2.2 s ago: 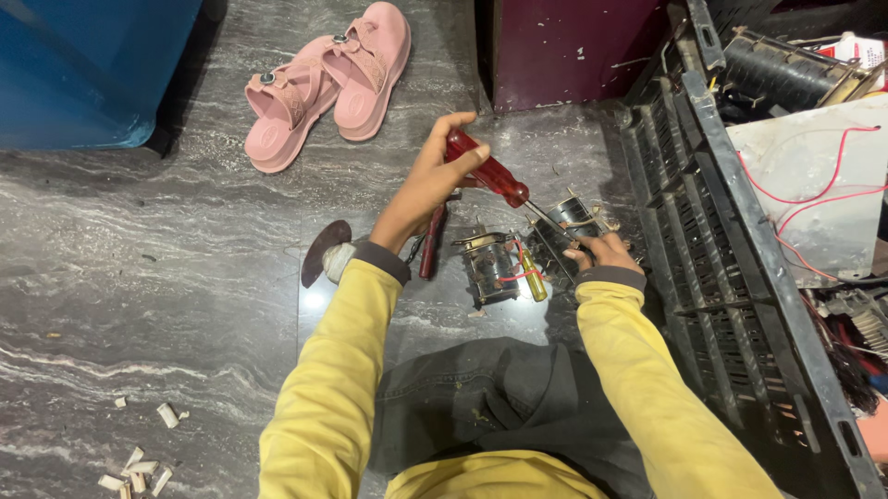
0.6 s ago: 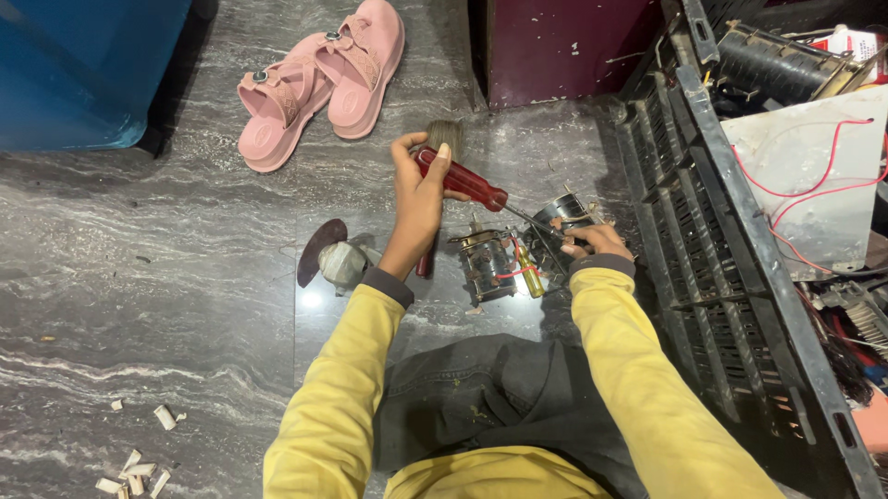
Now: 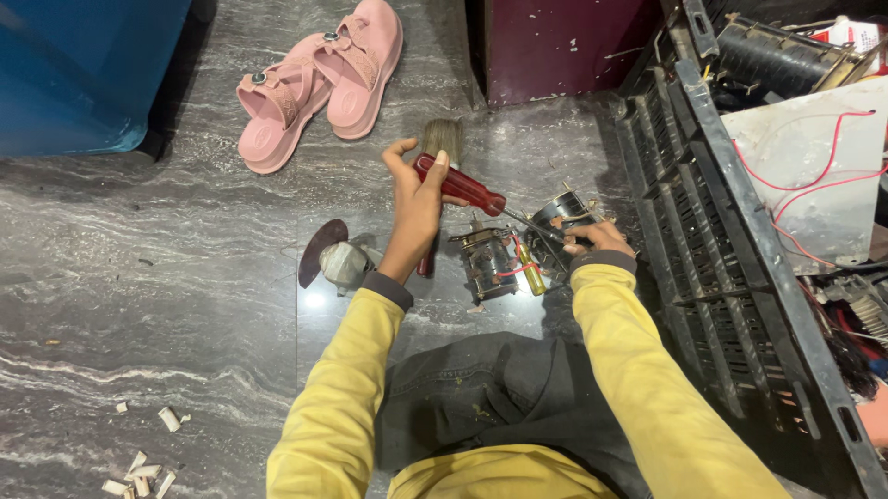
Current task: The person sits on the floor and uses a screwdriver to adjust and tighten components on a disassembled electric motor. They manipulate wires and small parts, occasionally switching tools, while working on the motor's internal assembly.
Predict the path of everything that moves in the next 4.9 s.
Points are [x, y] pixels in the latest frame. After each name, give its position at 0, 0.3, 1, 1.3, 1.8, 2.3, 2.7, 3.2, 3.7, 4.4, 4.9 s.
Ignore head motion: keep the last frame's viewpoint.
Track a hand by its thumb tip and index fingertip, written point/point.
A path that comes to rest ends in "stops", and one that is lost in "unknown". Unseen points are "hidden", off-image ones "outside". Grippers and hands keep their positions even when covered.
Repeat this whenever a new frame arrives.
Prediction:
large red-handled screwdriver: [487, 201] [486, 198] [487, 198] [492, 190] [500, 185] [506, 180] [514, 180] [513, 187] [506, 182] [523, 173] [525, 178]
left hand: [440, 157]/[415, 141] [438, 155]/[413, 140] [441, 154]/[411, 137] [444, 145]/[413, 130] [459, 148]/[456, 121] [483, 134]/[472, 116] [494, 138]/[480, 116] [489, 143]/[466, 130] [485, 132]/[462, 129] [503, 124]/[490, 109] [512, 132]/[492, 114]

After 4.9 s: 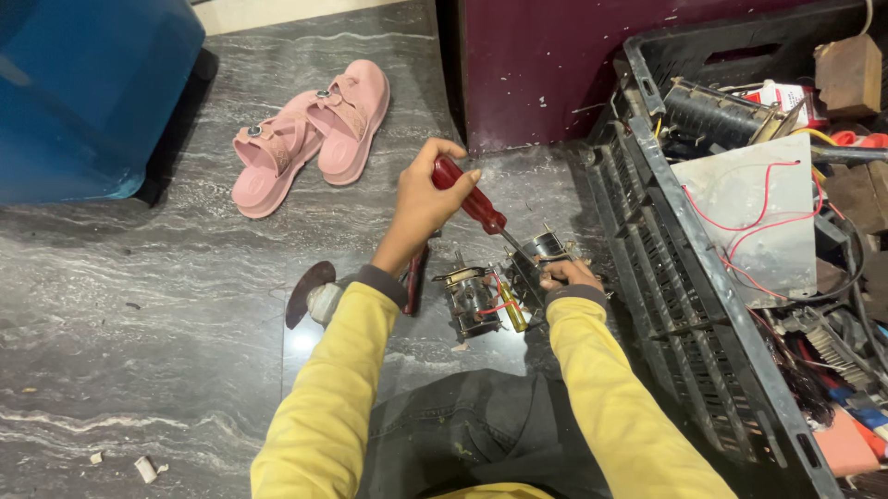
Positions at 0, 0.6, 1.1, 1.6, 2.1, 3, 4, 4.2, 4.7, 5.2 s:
left hand: [474, 177]/[458, 161] [468, 167]/[449, 142] [466, 172]/[448, 133] [463, 170]/[441, 137] [463, 168]/[437, 162] [466, 174]/[443, 159] [459, 170]/[448, 148] [456, 169]/[435, 162] [449, 163]/[432, 159] [458, 157]/[443, 147]

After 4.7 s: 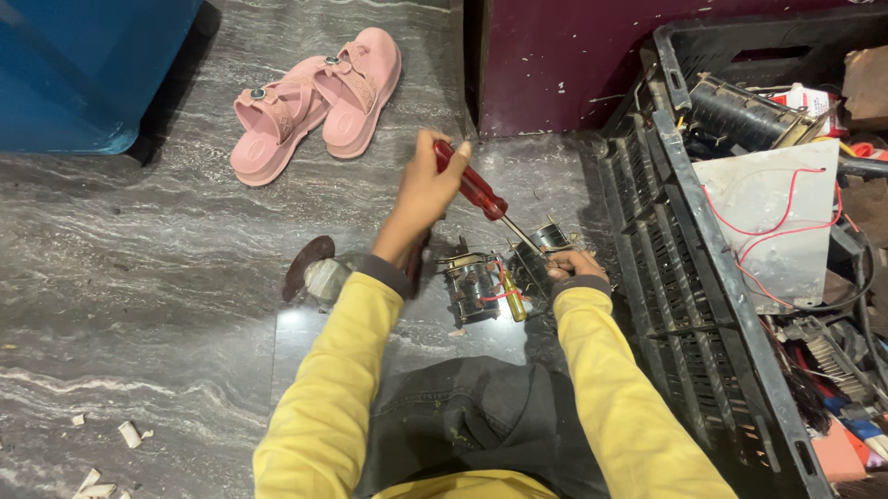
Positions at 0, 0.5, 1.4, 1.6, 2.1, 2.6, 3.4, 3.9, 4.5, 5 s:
large red-handled screwdriver: [490, 202] [494, 204] [498, 197] [496, 198] [492, 194] [491, 197] [483, 214] [480, 216] [448, 198] [451, 211]
left hand: [471, 149]/[452, 143] [483, 144]/[467, 131] [486, 152]/[470, 129] [487, 147]/[462, 136] [477, 143]/[461, 124] [475, 151]/[463, 128] [462, 162]/[446, 152] [453, 169]/[440, 157] [410, 166]/[399, 179] [404, 177]/[395, 189]

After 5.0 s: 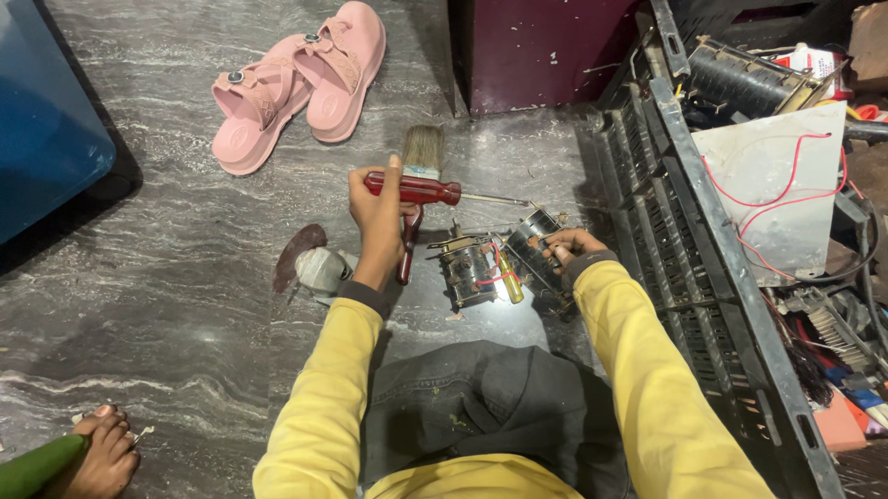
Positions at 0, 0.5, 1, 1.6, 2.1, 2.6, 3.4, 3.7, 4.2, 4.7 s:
large red-handled screwdriver: [444, 193] [470, 205] [476, 217] [482, 217] [485, 218] [486, 218] [448, 197] [482, 172] [497, 166] [497, 166]
small metal bolt with nut: hidden hidden hidden hidden hidden hidden hidden hidden [517, 254] [523, 297]
left hand: [393, 159]/[384, 171] [416, 159]/[405, 164] [432, 169]/[417, 174] [438, 171]/[424, 176] [440, 170]/[426, 177] [443, 172]/[427, 177] [418, 183]/[402, 192] [464, 196]/[445, 181] [505, 256]/[507, 230] [510, 296]/[526, 274]
right hand: [555, 249]/[548, 240] [562, 248]/[558, 233] [566, 250]/[563, 237] [573, 237]/[562, 235] [574, 243]/[562, 236] [574, 251]/[562, 246] [570, 256]/[564, 252] [579, 256]/[576, 246] [531, 249]/[528, 244] [517, 293]/[514, 286]

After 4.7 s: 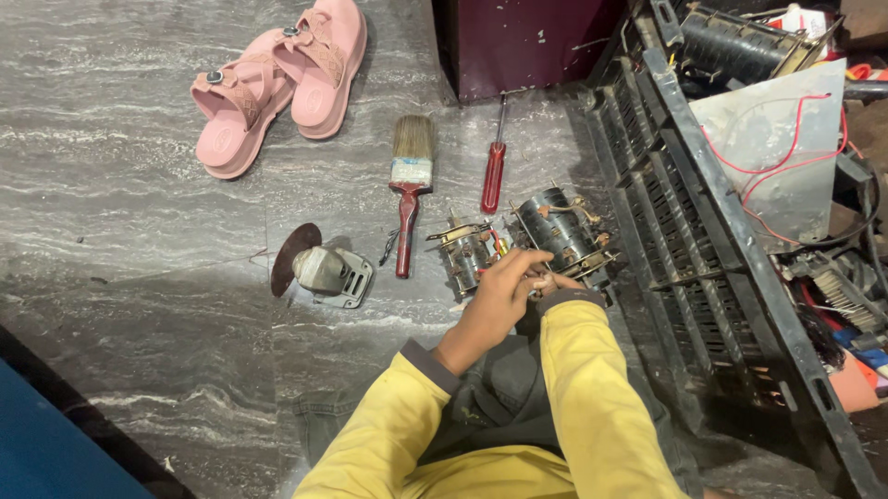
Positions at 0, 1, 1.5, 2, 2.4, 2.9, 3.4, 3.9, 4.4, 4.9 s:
left hand: [533, 280]/[549, 256] [538, 264]/[544, 248] [538, 266]/[552, 237] [529, 254]/[538, 227] [529, 262]/[537, 242] [530, 259]/[530, 236] [527, 262]/[535, 240] [526, 264]/[535, 244] [524, 265]/[537, 249] [528, 266]/[540, 252]
right hand: [532, 276]/[527, 270] [550, 267]/[550, 257] [550, 266]/[548, 251] [550, 262]/[546, 256] [548, 266]/[541, 260] [547, 266]/[539, 264] [550, 263]/[539, 259] [553, 262]/[542, 260] [550, 264]/[543, 267] [556, 266]/[547, 267]

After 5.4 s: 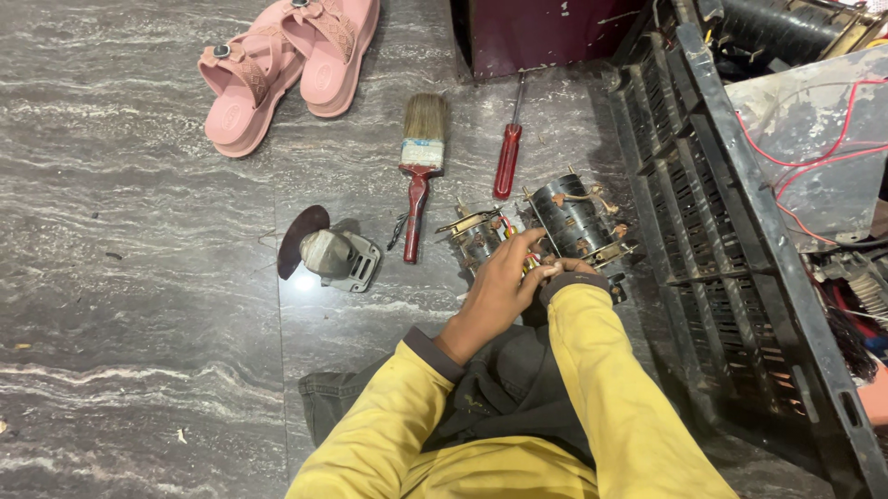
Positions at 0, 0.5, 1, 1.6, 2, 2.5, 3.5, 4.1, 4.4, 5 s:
small metal bolt with nut: [549, 266] [547, 260] [544, 261] [540, 260] [534, 261] [536, 258] [531, 252] [531, 252] [531, 255] [529, 259]
left hand: [549, 267]/[538, 233] [544, 256]/[531, 226] [540, 257]/[532, 228] [538, 250]/[535, 234] [531, 248]/[536, 243] [522, 257]/[533, 241] [526, 245]/[529, 238] [526, 245]/[531, 238] [519, 254]/[535, 241] [520, 250]/[531, 243]
right hand: [557, 264]/[552, 266] [551, 259]/[552, 258] [550, 259]/[550, 255] [549, 258]/[549, 250] [540, 263]/[543, 250] [543, 260]/[545, 246] [538, 263]/[539, 252] stops

